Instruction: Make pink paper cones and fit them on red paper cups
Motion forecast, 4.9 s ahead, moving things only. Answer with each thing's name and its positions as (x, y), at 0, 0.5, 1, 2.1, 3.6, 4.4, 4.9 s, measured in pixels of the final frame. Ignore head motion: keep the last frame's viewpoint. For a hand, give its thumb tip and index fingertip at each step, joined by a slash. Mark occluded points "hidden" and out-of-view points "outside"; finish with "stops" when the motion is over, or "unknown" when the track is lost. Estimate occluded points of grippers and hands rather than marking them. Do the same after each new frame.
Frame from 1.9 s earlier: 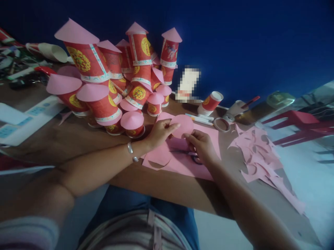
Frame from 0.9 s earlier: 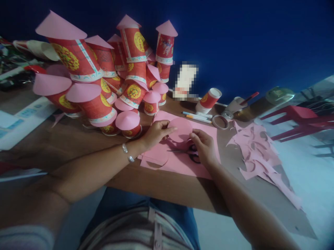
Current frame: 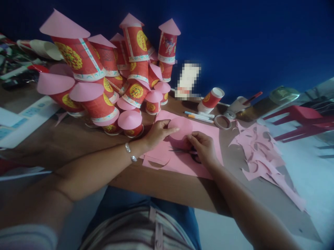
pink paper circle with a slit: (181, 128) (178, 125) (179, 125) (176, 122) (177, 124) (176, 124) (175, 120)
black-handled scissors: (189, 152) (189, 152) (189, 151) (207, 149) (191, 139) (191, 140) (196, 141)
left hand: (180, 128)/(173, 131) (178, 125)/(175, 127) (179, 126)/(177, 126) (176, 122)/(175, 122) (178, 124)/(175, 125) (178, 123)/(175, 125) (173, 119)/(171, 122)
right hand: (187, 135)/(187, 139) (193, 152)/(190, 151) (200, 154)/(190, 149) (209, 154)/(204, 144) (191, 147)/(187, 139) (191, 147)/(187, 139) (200, 147)/(194, 140)

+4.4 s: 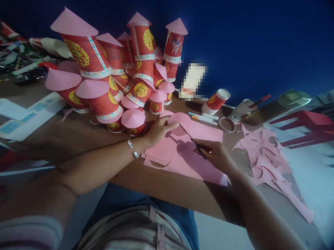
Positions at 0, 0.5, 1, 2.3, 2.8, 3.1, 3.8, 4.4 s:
pink paper circle with a slit: (180, 124) (178, 120) (180, 123) (179, 142) (186, 138) (184, 138) (182, 138) (190, 133)
black-handled scissors: (194, 141) (199, 142) (207, 150) (219, 150) stops
left hand: (181, 124)/(178, 126) (176, 119)/(174, 122) (181, 125)/(177, 123) (188, 138)/(181, 142) (186, 134)/(184, 136) (185, 133)/(182, 135) (183, 134)/(180, 134) (180, 121)/(180, 123)
right hand: (194, 149)/(190, 140) (202, 149)/(196, 142) (216, 154)/(206, 145) (187, 140)/(191, 137) (196, 136)/(199, 131) (194, 137)/(195, 132) (190, 140)/(192, 142) (200, 136)/(199, 141)

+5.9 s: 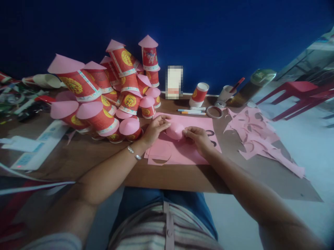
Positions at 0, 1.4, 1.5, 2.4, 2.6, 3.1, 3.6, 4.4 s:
black-handled scissors: (207, 138) (195, 136) (197, 135) (212, 133) stops
white glue stick: (198, 109) (198, 109) (198, 109) (198, 109) (202, 108) (170, 123) (175, 121) (180, 118)
small glue stick cap: hidden hidden hidden hidden hidden (170, 115) (167, 122) (160, 116)
left hand: (171, 123)/(170, 119) (166, 129)/(168, 122) (167, 129)/(168, 123) (168, 128)/(170, 126) (168, 127)/(170, 124) (172, 123)/(170, 124) (170, 122)/(170, 122) (164, 123)/(168, 112)
right hand: (182, 131)/(184, 135) (194, 136)/(192, 135) (200, 134)/(197, 136) (206, 108)/(202, 108) (208, 108)/(205, 108) (168, 131)/(168, 128) (180, 121)/(179, 125) (185, 118)/(186, 119)

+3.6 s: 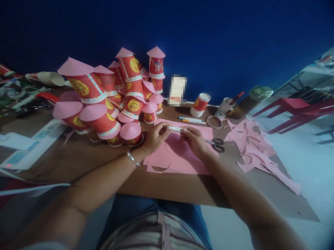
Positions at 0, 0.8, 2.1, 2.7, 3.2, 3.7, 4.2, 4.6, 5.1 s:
white glue stick: (177, 129) (182, 126) (178, 133) (187, 129) (181, 138) (179, 138) (181, 137) (182, 135) (191, 132)
small glue stick cap: (169, 128) (162, 123) hidden hidden (160, 126) stops
left hand: (172, 130)/(171, 129) (166, 129)/(170, 119) (175, 134)/(174, 133) (170, 134)/(171, 127) (168, 140)/(169, 141) (165, 141)/(168, 141) (167, 140)/(168, 141) stops
right hand: (182, 129)/(181, 133) (187, 126)/(187, 128) (185, 128)/(184, 136) (189, 126)/(191, 126) (176, 140)/(181, 140) (177, 140)/(180, 140) (179, 138)/(181, 138) (181, 137)/(182, 137) (188, 133)/(190, 134)

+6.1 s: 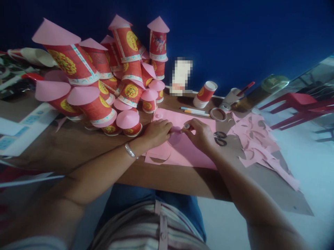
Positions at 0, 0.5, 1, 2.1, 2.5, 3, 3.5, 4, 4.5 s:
white glue stick: (185, 127) (182, 129) (184, 126) (185, 126) (189, 124) (176, 127) (178, 124) (190, 118) (186, 121)
left hand: (169, 132)/(169, 131) (167, 130)/(169, 131) (168, 132)/(169, 131) (169, 131)/(169, 130) (170, 128)/(170, 129) (180, 131)/(175, 127) (178, 122)/(169, 130) (164, 123)/(167, 119) (163, 118)/(168, 116)
right hand: (184, 128)/(185, 129) (180, 131)/(182, 131) (182, 127)/(184, 128) (184, 126)/(184, 127) (194, 121)/(191, 121) (184, 124)/(185, 137) (181, 130)/(183, 126) (193, 120)/(196, 122) (190, 122)/(192, 124)

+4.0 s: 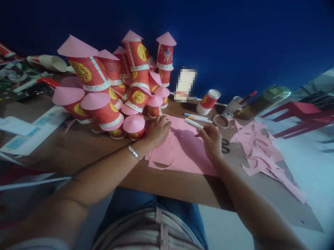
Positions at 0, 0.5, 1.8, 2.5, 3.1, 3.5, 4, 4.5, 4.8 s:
pink paper circle with a slit: (178, 142) (178, 142) (178, 142) (183, 139) (180, 137) (180, 132) (180, 134) (182, 137) (182, 137)
white glue stick: (195, 124) (191, 127) (202, 121) (198, 122) stops
small glue stick cap: (164, 119) (168, 119) (194, 118) stops
left hand: (168, 128)/(171, 124) (167, 123)/(172, 121) (178, 149)/(180, 129) (178, 147)/(180, 128) (181, 131)/(177, 128) (179, 128)/(175, 127) (181, 134)/(178, 135) (184, 135)/(179, 136) (184, 136)/(180, 132)
right hand: (197, 127)/(200, 128) (194, 128)/(195, 130) (208, 124)/(206, 120) (182, 143)/(184, 137) (183, 140)/(185, 131) (186, 135)/(188, 137) (185, 135)/(187, 138) (185, 136)/(189, 129) (187, 135)/(191, 124)

